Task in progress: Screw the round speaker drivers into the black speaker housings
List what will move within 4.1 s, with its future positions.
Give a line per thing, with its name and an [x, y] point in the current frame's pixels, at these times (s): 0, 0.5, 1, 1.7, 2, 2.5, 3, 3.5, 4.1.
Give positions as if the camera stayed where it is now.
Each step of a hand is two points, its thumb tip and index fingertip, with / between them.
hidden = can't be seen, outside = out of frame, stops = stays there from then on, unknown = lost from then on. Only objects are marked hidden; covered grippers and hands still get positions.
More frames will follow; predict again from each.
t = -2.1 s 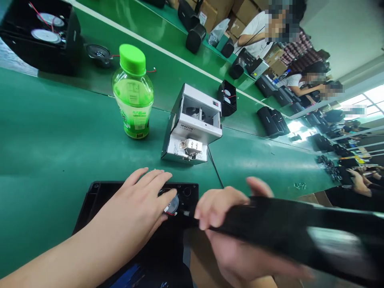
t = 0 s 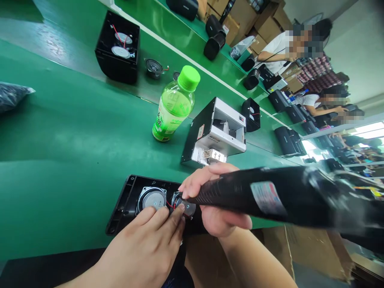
black electric screwdriver: [264, 194] [349, 168] [333, 242] [249, 254] [249, 254] [235, 281] outside [339, 168] [304, 192]
black speaker housing: [161, 206] [170, 208] [171, 211] [170, 210] [169, 210] [169, 213] [169, 212] [170, 209] [169, 209]
left hand: [179, 240]/[184, 221] [155, 201]/[163, 198] [156, 199]/[163, 195] [157, 200]/[163, 197] [158, 200]/[163, 197] [157, 203]/[162, 199] [141, 210]/[159, 200] [141, 204]/[161, 194] [141, 207]/[159, 196]

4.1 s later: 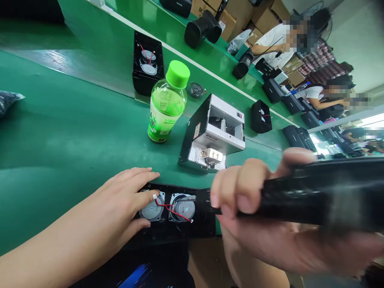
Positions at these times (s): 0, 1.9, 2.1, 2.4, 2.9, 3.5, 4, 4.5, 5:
black electric screwdriver: [306, 196] hidden [263, 208] [255, 203] [235, 200] [380, 153] hidden [246, 280] hidden
left hand: [139, 211]/[157, 199] [144, 212]/[157, 202] [146, 215]/[158, 203] [142, 217]/[153, 204] [142, 216]/[153, 202] [141, 207]/[155, 197] [140, 212]/[157, 200] [144, 216]/[155, 206] [146, 215]/[155, 204]

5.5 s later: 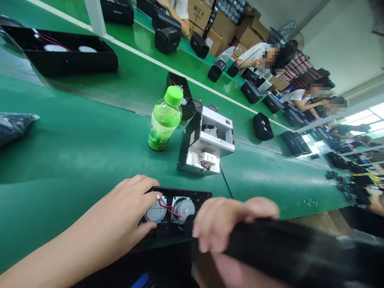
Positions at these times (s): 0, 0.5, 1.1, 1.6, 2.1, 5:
black electric screwdriver: [288, 250] [307, 147] [232, 164] [211, 169] [216, 169] [255, 184]
black speaker housing: [169, 214] [181, 211] stops
left hand: [145, 217]/[158, 206] [160, 220]/[171, 184] [165, 236]/[164, 175] [169, 240]/[167, 176] [167, 240]/[168, 177] [160, 244]/[151, 174]
right hand: [264, 228]/[243, 206] [331, 157]/[255, 129] [289, 172]/[207, 149] [239, 176]/[186, 158] [244, 184]/[191, 150] [290, 187]/[242, 166]

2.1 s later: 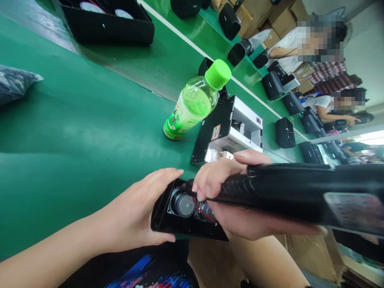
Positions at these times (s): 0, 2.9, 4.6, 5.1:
black electric screwdriver: [294, 194] hidden hidden outside
left hand: [174, 238]/[183, 173] [167, 241]/[165, 167] [167, 229]/[170, 172] [161, 222]/[166, 171]

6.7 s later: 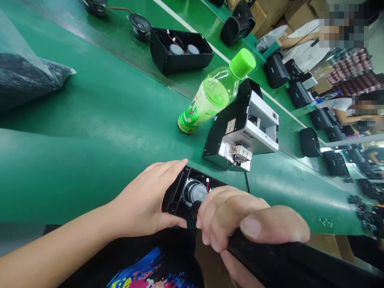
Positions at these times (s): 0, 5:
black speaker housing: [201, 196] outside
left hand: [185, 227]/[191, 161] outside/[106, 95]

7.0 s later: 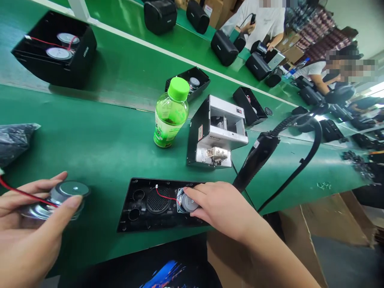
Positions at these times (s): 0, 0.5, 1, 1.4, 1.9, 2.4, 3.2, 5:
black electric screwdriver: [255, 162] [255, 162] [255, 162] [255, 162] [255, 162] [265, 162] [337, 127] [292, 187]
black speaker housing: [168, 205] [168, 205] [168, 205] [168, 205] [168, 205] [170, 204] [162, 203] [158, 205]
right hand: [191, 215]/[184, 195] [172, 204]/[176, 205] [185, 207]/[185, 209] [185, 206]/[183, 208] [216, 195]/[212, 193] [252, 168]/[249, 158] [336, 152]/[265, 120] [310, 219]/[242, 170]

